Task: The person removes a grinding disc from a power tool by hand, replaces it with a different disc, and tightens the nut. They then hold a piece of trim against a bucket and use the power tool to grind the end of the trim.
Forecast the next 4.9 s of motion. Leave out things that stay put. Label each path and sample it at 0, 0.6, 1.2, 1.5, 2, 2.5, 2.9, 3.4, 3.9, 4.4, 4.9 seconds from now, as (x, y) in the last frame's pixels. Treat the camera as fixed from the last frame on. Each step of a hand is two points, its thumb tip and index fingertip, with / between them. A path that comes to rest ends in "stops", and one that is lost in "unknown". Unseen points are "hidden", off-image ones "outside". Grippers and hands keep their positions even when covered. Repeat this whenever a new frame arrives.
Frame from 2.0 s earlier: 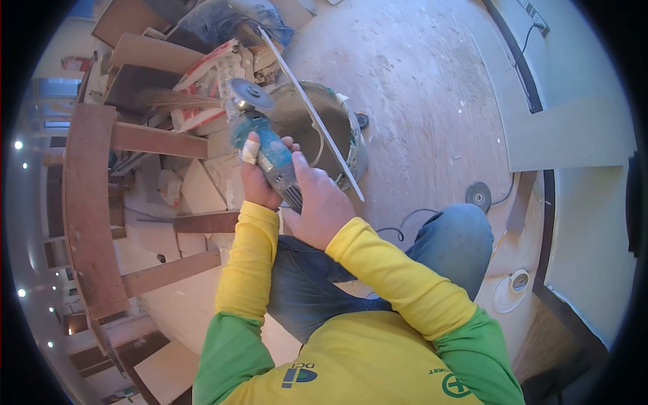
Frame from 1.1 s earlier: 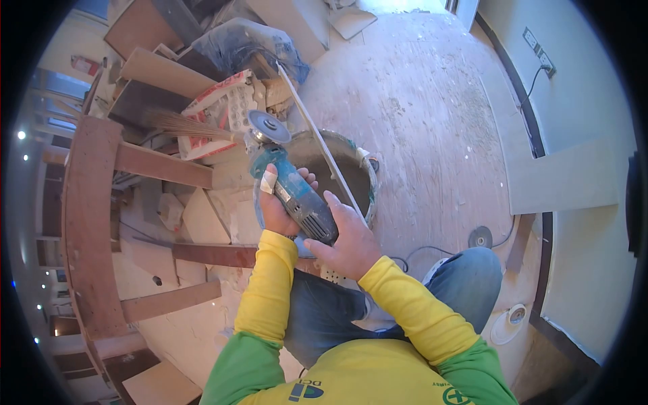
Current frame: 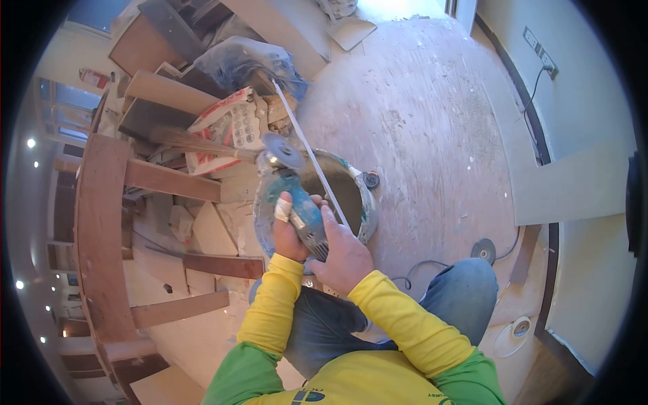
teal angle grinder: (298, 202) (360, 181) (399, 227) (350, 216) (293, 200) (296, 197) (298, 199) (298, 202) (300, 204) (304, 211) (309, 221)
long beige trim strip: (315, 164) (325, 179) (350, 235) (338, 219) stops
left hand: (277, 191)/(304, 193) (316, 160)/(321, 167) (352, 220)/(354, 229) (292, 184)/(315, 188) (263, 178)/(302, 171) (270, 171)/(300, 170) (277, 174)/(306, 173) (277, 177)/(307, 176) (278, 179)/(311, 180) (283, 187)/(313, 186) (289, 197)/(318, 194)
right hand: (311, 260)/(326, 208) (344, 255)/(370, 202) (375, 300)/(405, 241) (348, 280)/(378, 223) (299, 247)/(317, 200) (296, 238)/(315, 195) (297, 241)/(318, 198) (299, 243)/(320, 199) (300, 245)/(320, 200) (305, 255)/(322, 213) (312, 267)/(329, 224)

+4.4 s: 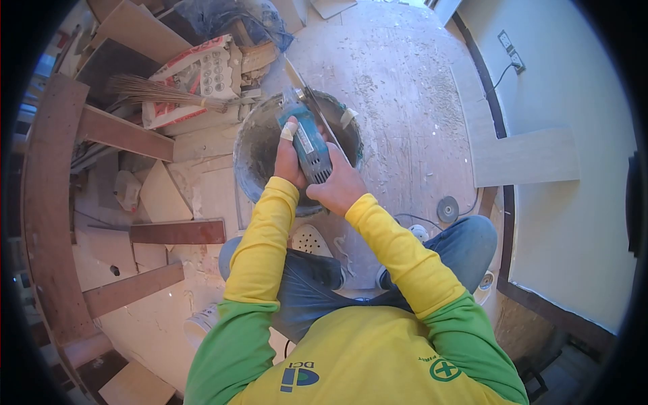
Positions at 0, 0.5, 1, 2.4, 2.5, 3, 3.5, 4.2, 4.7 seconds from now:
teal angle grinder: (309, 142) (314, 152) (312, 158) (311, 113) (307, 107) (281, 79) (281, 79) (284, 84) (286, 90)
left hand: (288, 116)/(314, 121) (294, 126)/(318, 129) (279, 132)/(310, 122) (274, 94)/(302, 89) (278, 80)/(303, 82) (269, 64)/(285, 69) (267, 64)/(284, 68) (272, 70)/(290, 75) (274, 76)/(292, 79)
right hand: (314, 185)/(329, 144) (321, 198)/(335, 155) (332, 213)/(347, 153) (329, 162)/(337, 111) (323, 149)/(333, 103) (282, 113)/(304, 80) (283, 113)/(304, 79) (285, 118)/(307, 88) (289, 124)/(310, 91)

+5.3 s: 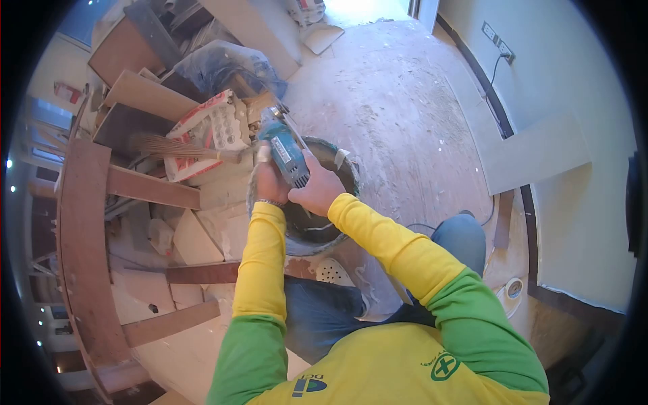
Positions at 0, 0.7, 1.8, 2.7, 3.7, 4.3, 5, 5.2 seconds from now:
teal angle grinder: (285, 150) (254, 200) (272, 313) (461, 173) (444, 186) (442, 207) stops
left hand: (262, 139)/(284, 134) (299, 277)/(287, 254) (332, 320)/(281, 313) (267, 309)/(274, 281) (279, 270)/(288, 258) (248, 219)/(256, 207) (320, 193)/(305, 185) (326, 187)/(316, 186)
right hand: (296, 191)/(310, 149) (297, 264)/(297, 198) (289, 327)/(266, 290) (465, 182)/(483, 138) (443, 216)/(455, 192) (451, 161)/(472, 140) (397, 179)/(402, 155) (393, 180)/(397, 160)

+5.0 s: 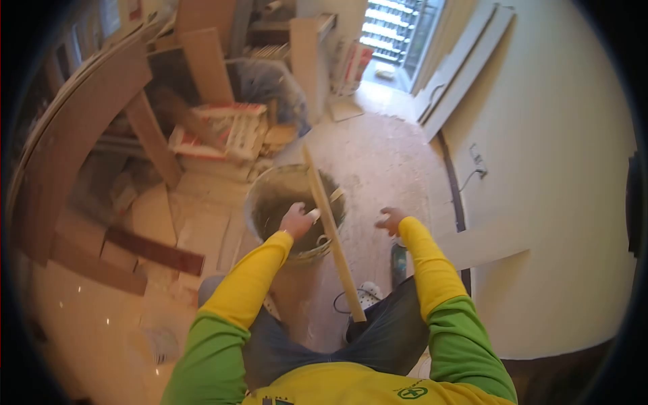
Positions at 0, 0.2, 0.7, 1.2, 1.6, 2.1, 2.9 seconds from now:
long beige trim strip: (333, 237) (333, 237) (332, 218) (277, 185) (259, 173) (251, 170) (233, 175)
left hand: (317, 210)/(302, 203) (324, 207)/(310, 207) (338, 203)/(335, 205) (267, 162)/(268, 166) (241, 160)/(247, 162) (231, 160)/(237, 163) (230, 160)/(231, 162)
right hand: (375, 224)/(382, 211) (373, 222)/(378, 213) (382, 228)/(387, 218) (390, 225)/(396, 215) stops

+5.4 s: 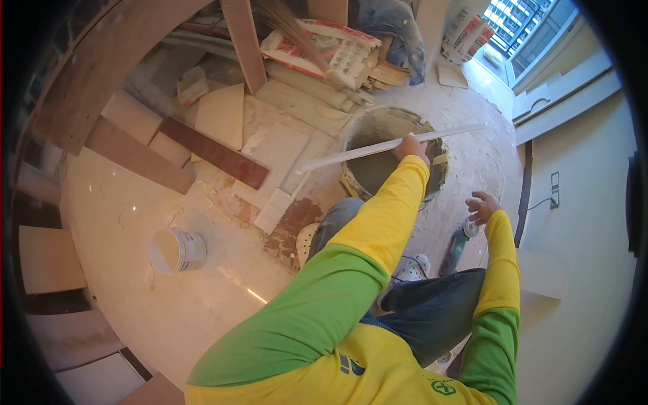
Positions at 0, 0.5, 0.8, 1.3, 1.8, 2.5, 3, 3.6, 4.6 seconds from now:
long beige trim strip: (395, 145) (396, 152) (413, 154) (411, 153) (404, 141) (397, 135) (400, 134) (398, 128) (399, 145)
left hand: (423, 145)/(412, 140) (405, 146)/(407, 147) (414, 150)/(411, 146) (317, 189)/(323, 167) (306, 165)/(312, 155) (302, 155)/(306, 146) (303, 154)/(310, 144) (298, 143)/(305, 135) (303, 177)/(289, 147)
right hand: (468, 198)/(472, 192) (462, 188)/(467, 180) (460, 184)/(465, 174) (449, 176)/(454, 164) (452, 179)/(457, 167) (454, 181)/(459, 170) (454, 168)/(459, 161) (459, 166)/(463, 161) (455, 309)/(483, 287)

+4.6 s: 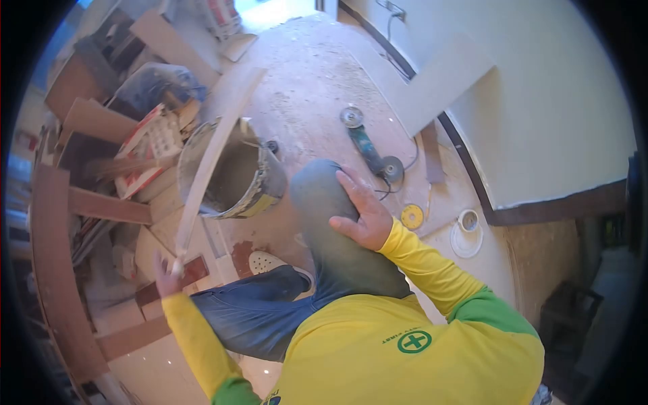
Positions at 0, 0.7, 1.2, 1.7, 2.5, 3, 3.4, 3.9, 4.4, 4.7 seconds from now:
teal angle grinder: (363, 145) (363, 145) (363, 145) (358, 135) (355, 131) (261, 178) (269, 188) (270, 203) (290, 208) (292, 204)
left hand: (176, 256)/(159, 248) (195, 275)/(179, 269) (193, 272)/(182, 265) (185, 291)/(179, 283) (253, 183)/(219, 153) (264, 152)/(246, 143) (253, 153)/(240, 142) (255, 157)/(253, 146) (271, 152)/(256, 138) (276, 148)/(257, 138)
right hand: (334, 221)/(342, 171) (322, 224)/(328, 167) (391, 187)/(403, 170) (354, 158)/(372, 138) (374, 167)/(373, 140) (297, 217)/(302, 173) (187, 150)/(204, 92) (205, 166)/(224, 113) (213, 152)/(234, 107) (224, 144)/(230, 106)

